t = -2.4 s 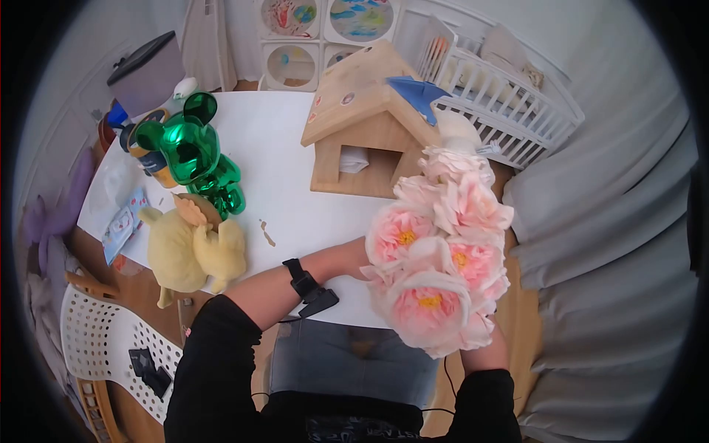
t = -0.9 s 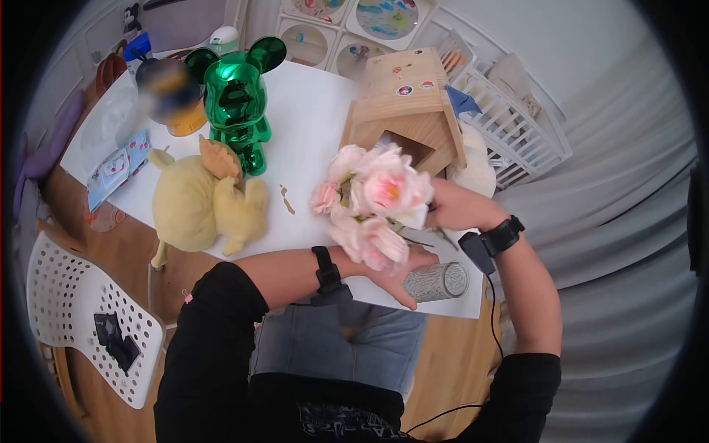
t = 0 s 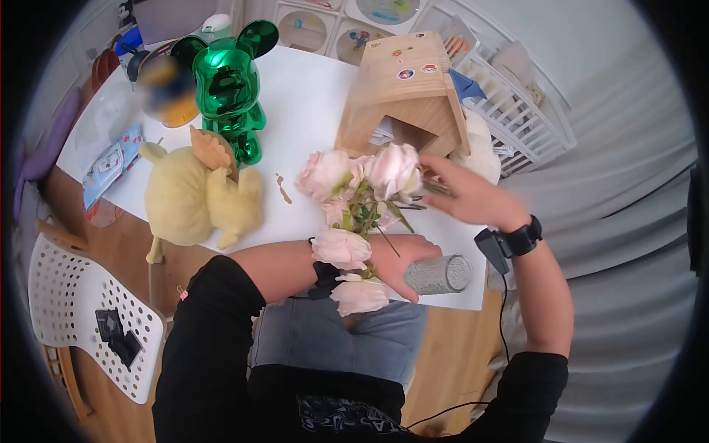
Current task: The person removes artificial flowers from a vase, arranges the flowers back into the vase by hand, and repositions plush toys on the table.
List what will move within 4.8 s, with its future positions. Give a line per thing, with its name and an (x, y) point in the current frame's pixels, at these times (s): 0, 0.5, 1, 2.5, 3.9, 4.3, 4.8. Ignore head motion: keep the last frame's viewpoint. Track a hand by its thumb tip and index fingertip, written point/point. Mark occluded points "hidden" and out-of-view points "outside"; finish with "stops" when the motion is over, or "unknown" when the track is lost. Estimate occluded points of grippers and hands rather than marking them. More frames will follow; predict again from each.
pink artificial rose: hidden hidden hidden (452, 180) (429, 195) stops
right hand: (427, 195)/(419, 168) (404, 260)/(398, 262) (381, 253)/(367, 240) (477, 220)/(479, 210) (479, 210)/(475, 206) (454, 233)/(450, 226) (458, 253)/(457, 248)

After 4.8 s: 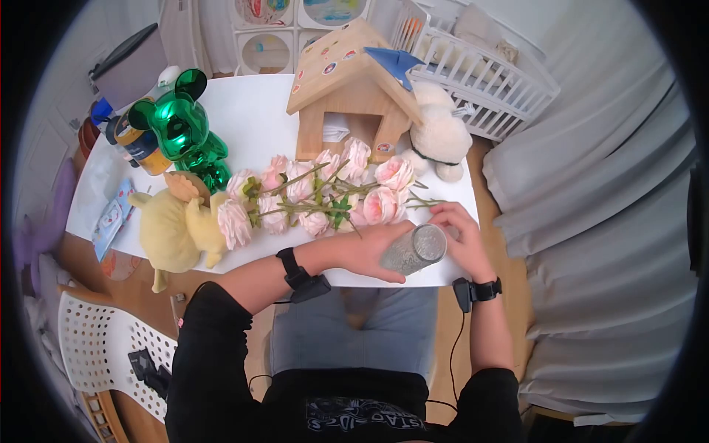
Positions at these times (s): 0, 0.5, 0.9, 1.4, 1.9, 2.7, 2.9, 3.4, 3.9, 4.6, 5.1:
clear textured glass vase: (414, 250) (343, 286) (325, 250) (349, 242) (349, 240) (349, 240) (349, 240) (355, 234) (369, 229) stops
left hand: (399, 281)/(415, 234) (351, 310)/(355, 265) (338, 279)/(329, 227) (363, 273)/(337, 222) (283, 259)/(272, 231) (273, 230)/(278, 190) (275, 229)/(280, 187) (350, 261)/(345, 220) (336, 252)/(331, 209) (406, 314)/(410, 315) (405, 316)/(407, 314)
right hand: (436, 227)/(433, 222) (385, 229)/(360, 216) (433, 210)/(421, 212) (416, 186)/(417, 176) (438, 181)/(435, 179) (421, 189)/(424, 178) (419, 173)/(420, 166) (442, 160)/(436, 162) (431, 164)/(426, 165) (429, 165)/(423, 167) (421, 163)/(417, 166)

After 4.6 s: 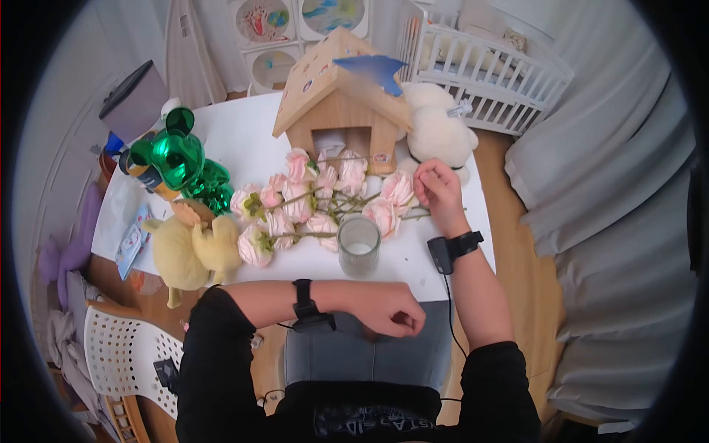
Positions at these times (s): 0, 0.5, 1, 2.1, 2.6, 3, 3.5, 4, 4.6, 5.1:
pink artificial rose: (398, 188) (398, 188) (398, 188) (398, 188) (399, 186) (433, 161) (429, 152) (435, 159) (421, 170) (419, 169)
right hand: (423, 173)/(418, 176) (416, 170)/(412, 175) (416, 173)/(412, 176) (415, 182)/(418, 182) (421, 200)/(423, 193) (427, 184)/(423, 173) (427, 180)/(424, 158) (437, 174)/(427, 156) (427, 172)/(420, 148) (422, 178)/(417, 146)

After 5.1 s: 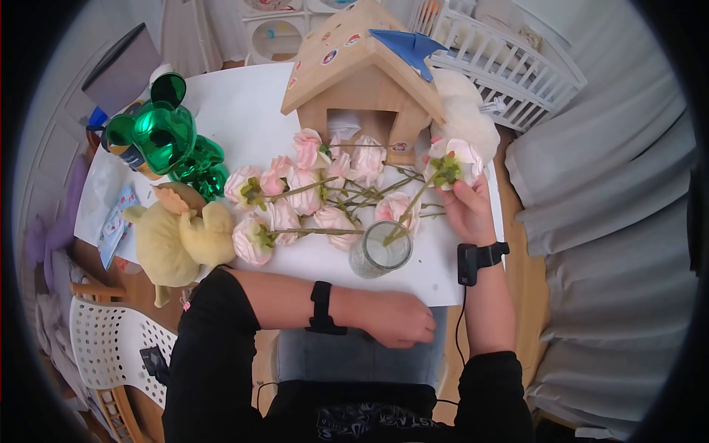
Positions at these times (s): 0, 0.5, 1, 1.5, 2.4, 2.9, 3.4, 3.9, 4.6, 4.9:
pink artificial rose: (449, 167) (454, 165) (463, 159) (409, 187) (387, 237) (387, 237) (387, 237) (387, 237) (387, 237) (396, 238)
pink artificial rose: (336, 225) (336, 225) (336, 225) (336, 225) (336, 225) (338, 202) (422, 106) (511, 159) (492, 124) (480, 117)
left hand: (409, 342)/(412, 335) (409, 340)/(413, 334) (410, 340)/(413, 335) (410, 340)/(413, 335) (409, 340)/(412, 333) (409, 341)/(412, 334) (408, 342)/(412, 334) (409, 341)/(412, 335) (430, 358)/(455, 341) (386, 269)/(425, 211)
right hand: (456, 181)/(449, 142) (482, 180)/(457, 139) (484, 173)/(468, 129) (433, 231)/(435, 186) (411, 194)/(402, 185) (418, 188)/(417, 180) (420, 185)/(431, 173) (419, 179)/(423, 173) (445, 159)/(428, 170) (443, 160)/(427, 158)

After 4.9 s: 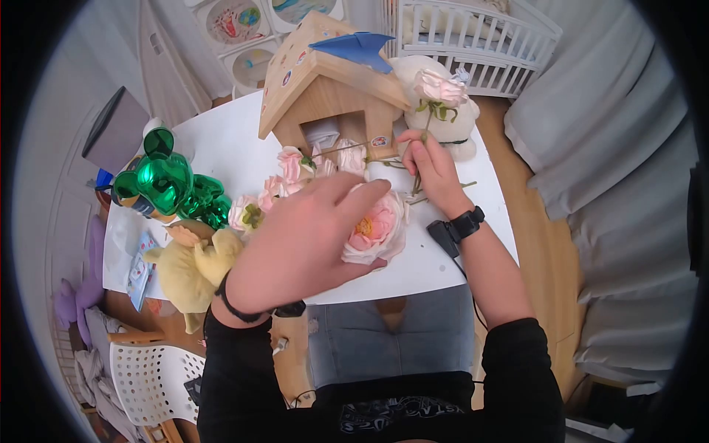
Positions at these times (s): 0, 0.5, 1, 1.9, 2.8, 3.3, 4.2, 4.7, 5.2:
pink artificial rose: (374, 226) (371, 192) (377, 196) (378, 195) (352, 185) (333, 186) (353, 226) (353, 228) (349, 212)
pink artificial rose: (439, 92) (426, 101) (425, 108) (428, 111) (376, 108) (352, 161) (377, 219) (390, 210) (398, 199)
left hand: (367, 256)/(386, 193) (373, 206)/(390, 166) (373, 235)/(408, 200) (368, 217)/(390, 180) (346, 198)/(352, 171) (315, 206)/(320, 165) (337, 253)/(385, 191) (337, 255)/(380, 192) (343, 235)/(382, 176)
right hand: (415, 143)/(401, 145) (408, 147)/(402, 144) (407, 149)/(403, 143) (405, 151)/(402, 142) (414, 166)/(469, 89) (388, 180)/(406, 146) (413, 140)/(412, 137) (398, 207)/(387, 182) (392, 235)/(365, 196)

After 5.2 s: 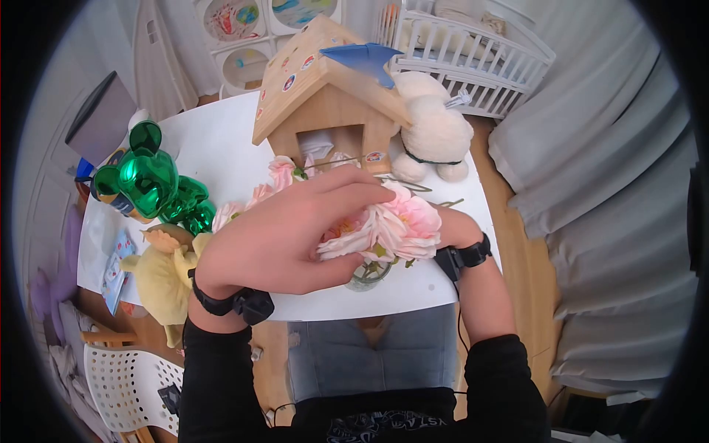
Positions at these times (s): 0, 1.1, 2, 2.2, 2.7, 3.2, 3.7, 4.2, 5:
pink artificial rose: (351, 233) (354, 220) (355, 216) (355, 213) (337, 214) hidden hidden hidden (347, 205)
pink artificial rose: hidden (484, 144) (619, 191) (627, 205) (411, 247) (373, 232) (352, 232) (347, 252) (373, 257)
left hand: (349, 258)/(393, 200) (349, 251)/(389, 203) (352, 246)/(387, 202) (352, 246)/(387, 203) (352, 241)/(386, 198) (350, 235)/(390, 192) (330, 235)/(370, 200) (330, 237)/(374, 204) (341, 238)/(380, 207)
right hand: (390, 257)/(365, 215) (502, 141)/(471, 130) (623, 258)/(603, 140) (629, 280)/(602, 132) (380, 341)/(386, 236) (361, 284)/(381, 249) (328, 274)/(367, 241) (331, 264)/(346, 244) (408, 174)/(410, 191)

